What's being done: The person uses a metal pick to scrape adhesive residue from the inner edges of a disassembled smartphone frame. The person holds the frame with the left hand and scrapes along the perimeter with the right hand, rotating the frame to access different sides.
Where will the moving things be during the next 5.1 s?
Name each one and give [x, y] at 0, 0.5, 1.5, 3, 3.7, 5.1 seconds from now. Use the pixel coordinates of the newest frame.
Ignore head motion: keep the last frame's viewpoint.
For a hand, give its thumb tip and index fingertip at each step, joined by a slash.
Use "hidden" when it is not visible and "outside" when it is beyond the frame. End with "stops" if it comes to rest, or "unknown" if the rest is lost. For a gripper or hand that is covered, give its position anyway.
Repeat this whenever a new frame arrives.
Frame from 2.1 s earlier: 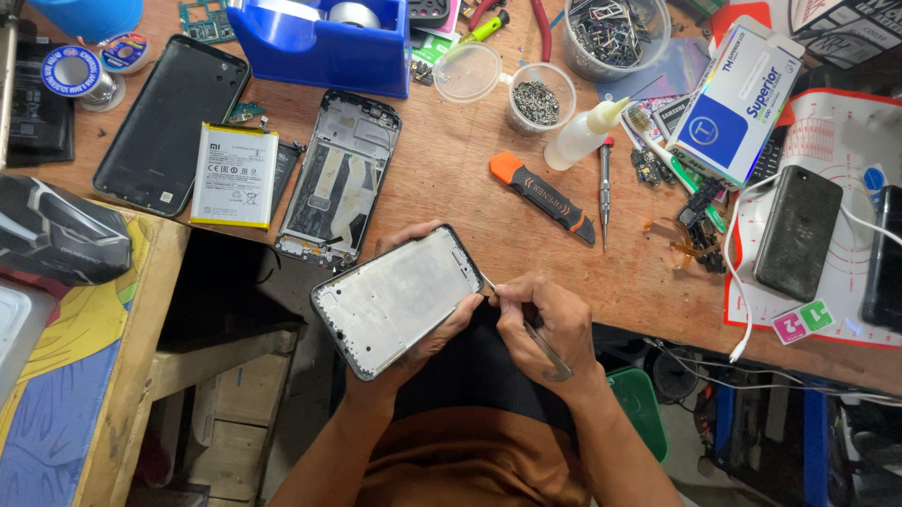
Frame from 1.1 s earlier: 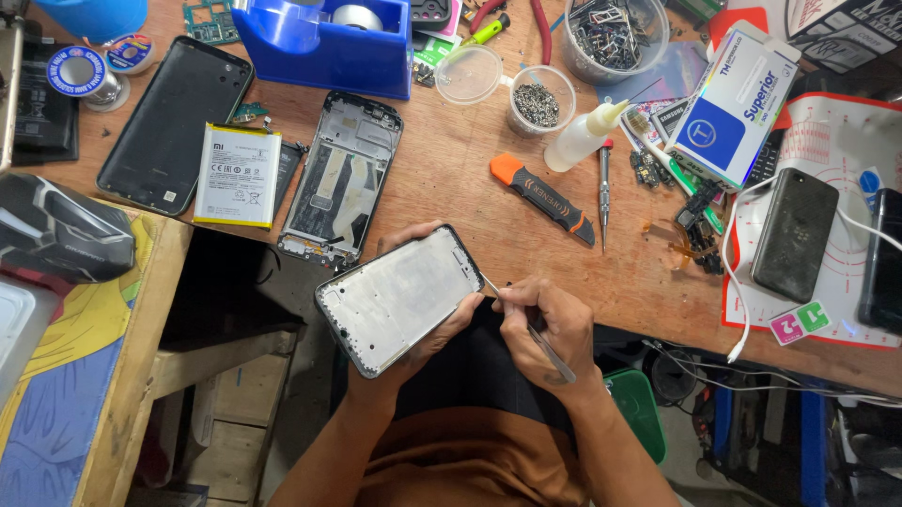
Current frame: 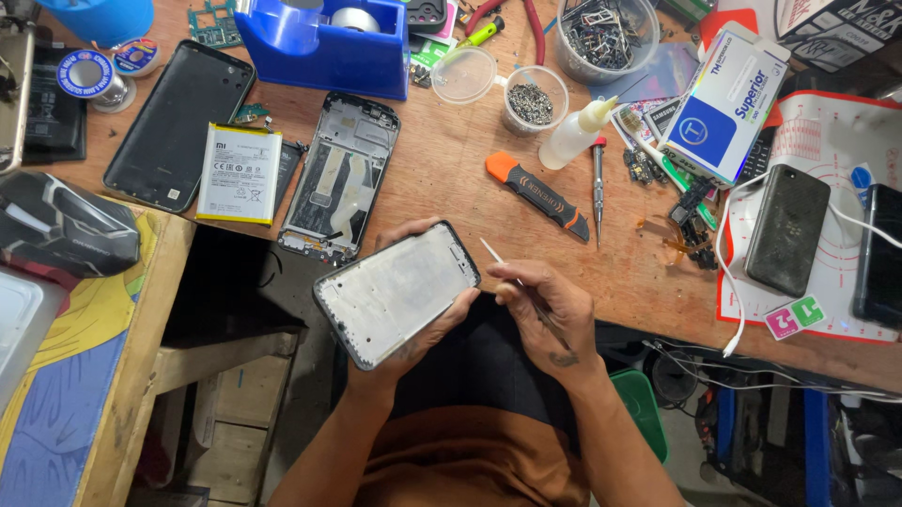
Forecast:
silver smartphone frame with black rim: [396, 293] [417, 335] [437, 346] [436, 339] [392, 300] [389, 302]
metal tweezers used as a pick: [524, 293] [518, 308] [541, 319] [535, 304] [526, 323] [512, 323]
left hand: [472, 295]/[430, 227] [483, 316]/[444, 244] [488, 348]/[469, 269] [486, 337]/[474, 257] [471, 303]/[424, 233] [466, 299]/[423, 235]
right hand: [501, 286]/[498, 266] [489, 282]/[492, 271] [503, 292]/[508, 284] [493, 280]/[507, 275] [511, 305]/[514, 301] [497, 299]/[503, 299]

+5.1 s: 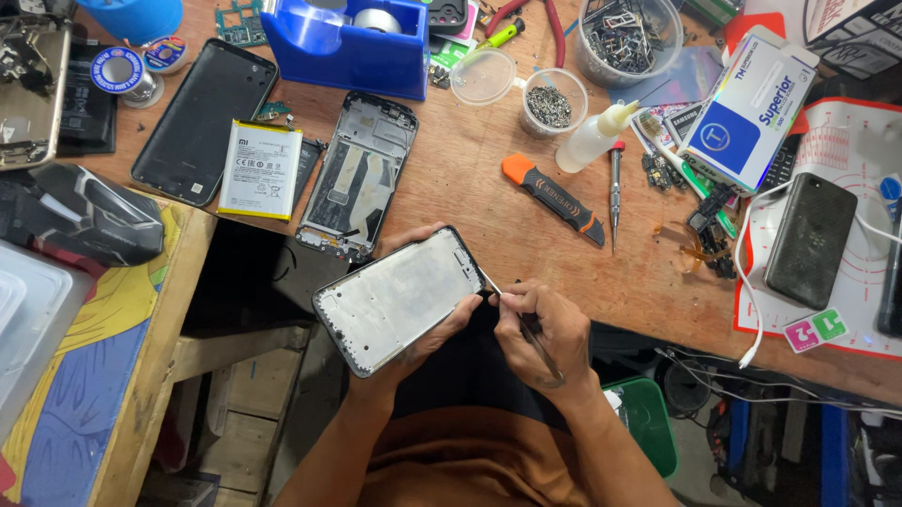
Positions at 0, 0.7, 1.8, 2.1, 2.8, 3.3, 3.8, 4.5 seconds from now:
silver smartphone frame with black rim: [399, 299] [396, 300] [449, 350] [442, 343] [432, 327] [429, 320] [412, 302] [449, 337]
metal tweezers used as a pick: [521, 325] [518, 291] [531, 303] [531, 302] [564, 296] [584, 302] [558, 293] [541, 293]
left hand: [475, 299]/[435, 233] [473, 304]/[431, 236] [481, 344]/[485, 263] [469, 328]/[479, 261] [506, 321]/[464, 241] [502, 322]/[461, 239] [498, 322]/[455, 237] [512, 351]/[488, 250]
right hand: [507, 301]/[512, 300] [500, 287]/[501, 275] [503, 293]/[513, 285] [507, 283]/[513, 280] [525, 281]/[525, 281] [541, 292]/[539, 293] [529, 277]/[531, 266] [512, 284]/[515, 274]

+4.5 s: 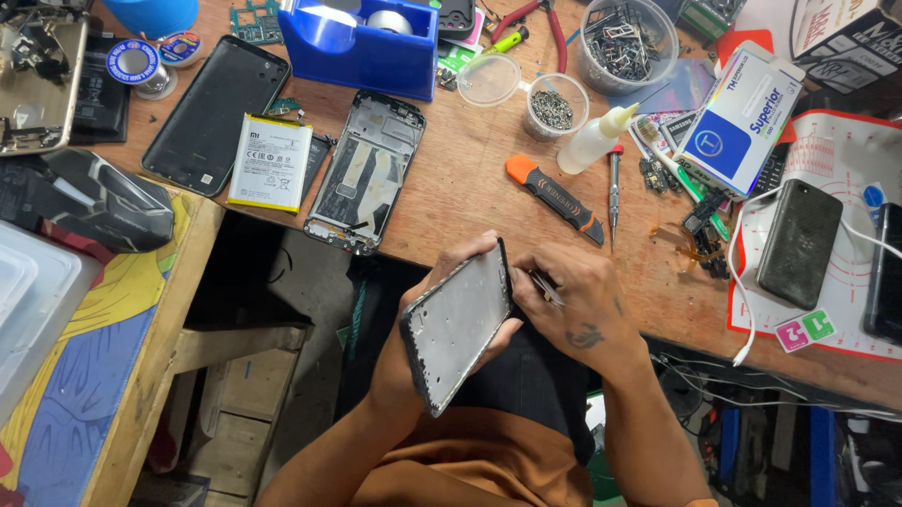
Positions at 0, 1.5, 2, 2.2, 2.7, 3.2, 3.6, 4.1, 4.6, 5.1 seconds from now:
silver smartphone frame with black rim: [457, 325] [419, 293] [416, 295] [418, 295] [416, 296] [416, 294] [416, 310] [454, 343] [478, 347] [472, 336]
metal tweezers used as a pick: [544, 287] [559, 320] [545, 329] [547, 329] [546, 334] [529, 333] [596, 315] [548, 297] [548, 294] [550, 286]
left hand: [518, 339]/[495, 242] [494, 298]/[454, 229] [492, 297]/[452, 230] [493, 298]/[453, 233] [492, 299]/[453, 232] [490, 297]/[450, 232] [495, 307]/[446, 234] [508, 329]/[488, 250] [500, 328]/[504, 256] [504, 318]/[500, 248]
right hand: [516, 278]/[518, 268] [534, 303]/[533, 288] [521, 305]/[521, 299] [522, 304]/[522, 298] [524, 308]/[522, 304] [512, 302]/[513, 297] [579, 310]/[549, 297] [519, 285]/[521, 280] [522, 290]/[526, 279] [524, 278]/[532, 275]

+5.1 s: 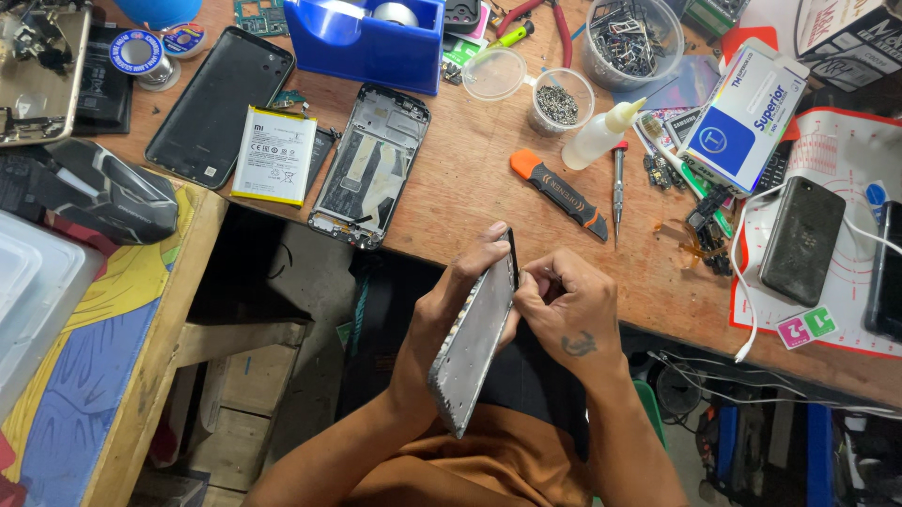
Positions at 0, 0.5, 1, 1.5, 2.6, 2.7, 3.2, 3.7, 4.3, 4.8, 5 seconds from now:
silver smartphone frame with black rim: [474, 335] [463, 329] [445, 321] [429, 310] [428, 316] [423, 308] [419, 290] stops
metal tweezers used as a pick: [551, 284] [555, 283] [559, 288] hidden [547, 268] [588, 263] [553, 302] [540, 309] [528, 306] [517, 288] [529, 307]
left hand: [505, 316]/[502, 246] [517, 311]/[488, 242] [517, 310]/[473, 234] [513, 303]/[457, 225] [516, 333]/[470, 244] [511, 323]/[463, 241] [494, 302]/[450, 228] [494, 299]/[452, 232] stops
right hand: [525, 277]/[533, 274] [529, 275]/[537, 276] [532, 281]/[537, 282] [558, 279]/[553, 293] [520, 259]/[514, 282] [569, 246]/[534, 260] [534, 292]/[541, 287] [521, 294]/[537, 303] [510, 285]/[524, 299] [497, 270]/[514, 283] [511, 287]/[527, 302]

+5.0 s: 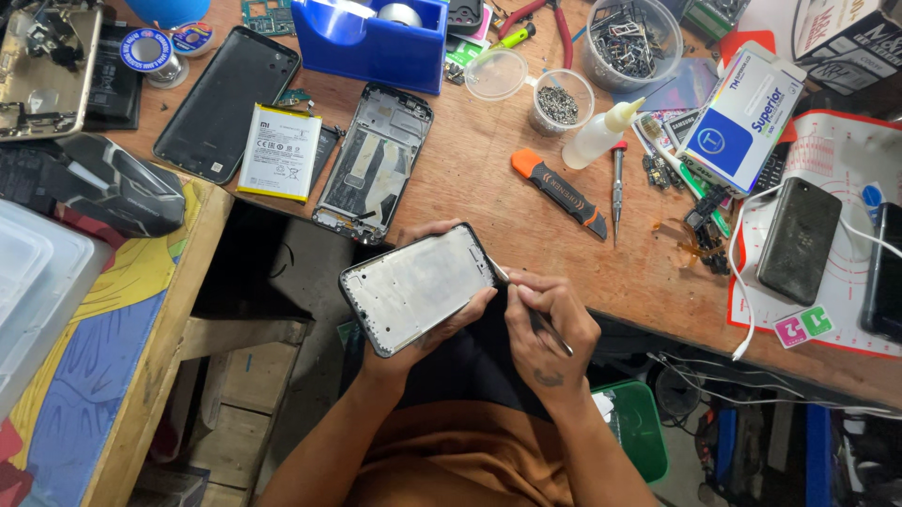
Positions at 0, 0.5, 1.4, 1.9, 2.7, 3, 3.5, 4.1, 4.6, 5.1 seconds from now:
silver smartphone frame with black rim: [419, 289] [417, 292] [414, 294] [412, 292] [400, 275] [397, 270] [396, 274] [429, 327] [429, 238] [458, 211]
metal tweezers used as a pick: [530, 306] [519, 282] [523, 292] [517, 276] [521, 271] [528, 268] [561, 272] [554, 268] [546, 272] [577, 308]
left hand: [492, 293]/[453, 228] [490, 300]/[455, 232] [487, 298]/[451, 232] [488, 299]/[452, 229] [473, 289]/[442, 230] [465, 287]/[440, 229] [471, 304]/[451, 240] [513, 363]/[493, 270] [452, 272]/[472, 238] [473, 233]/[464, 217]
right hand: [513, 286]/[528, 300] [502, 264]/[518, 279] [506, 270]/[517, 285] [500, 259]/[511, 270] [502, 259]/[508, 260] [511, 260]/[518, 259] [558, 268]/[551, 259] [518, 295]/[517, 282] [518, 284]/[502, 276] [545, 290]/[549, 284]

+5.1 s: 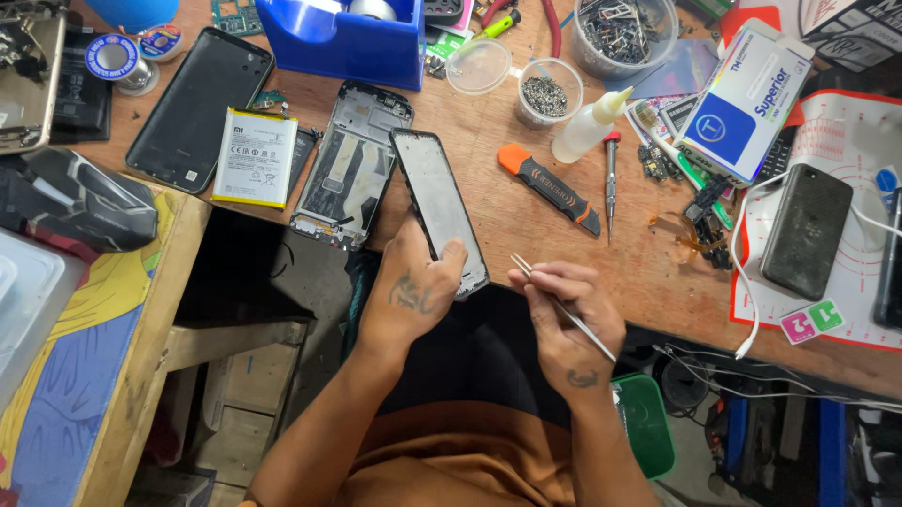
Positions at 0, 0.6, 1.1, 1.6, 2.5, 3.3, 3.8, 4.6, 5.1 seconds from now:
metal tweezers used as a pick: [564, 308] [545, 331] [552, 331] [541, 332] [527, 334] [527, 311] [525, 322] [519, 323] [559, 314]
left hand: [455, 233]/[447, 217] [452, 239]/[451, 224] [462, 252]/[455, 238] [467, 253]/[459, 240] [463, 263]/[452, 247] [449, 235]/[451, 244] [445, 232]/[432, 246] [447, 236]/[446, 247] [449, 241]/[450, 246]
right hand: [531, 290]/[535, 284] [510, 303]/[525, 309] [517, 302]/[531, 305] [509, 298]/[522, 308] [501, 294]/[513, 311] [498, 277]/[513, 294] [500, 283]/[513, 300] [494, 285]/[509, 302] [528, 291]/[540, 293]

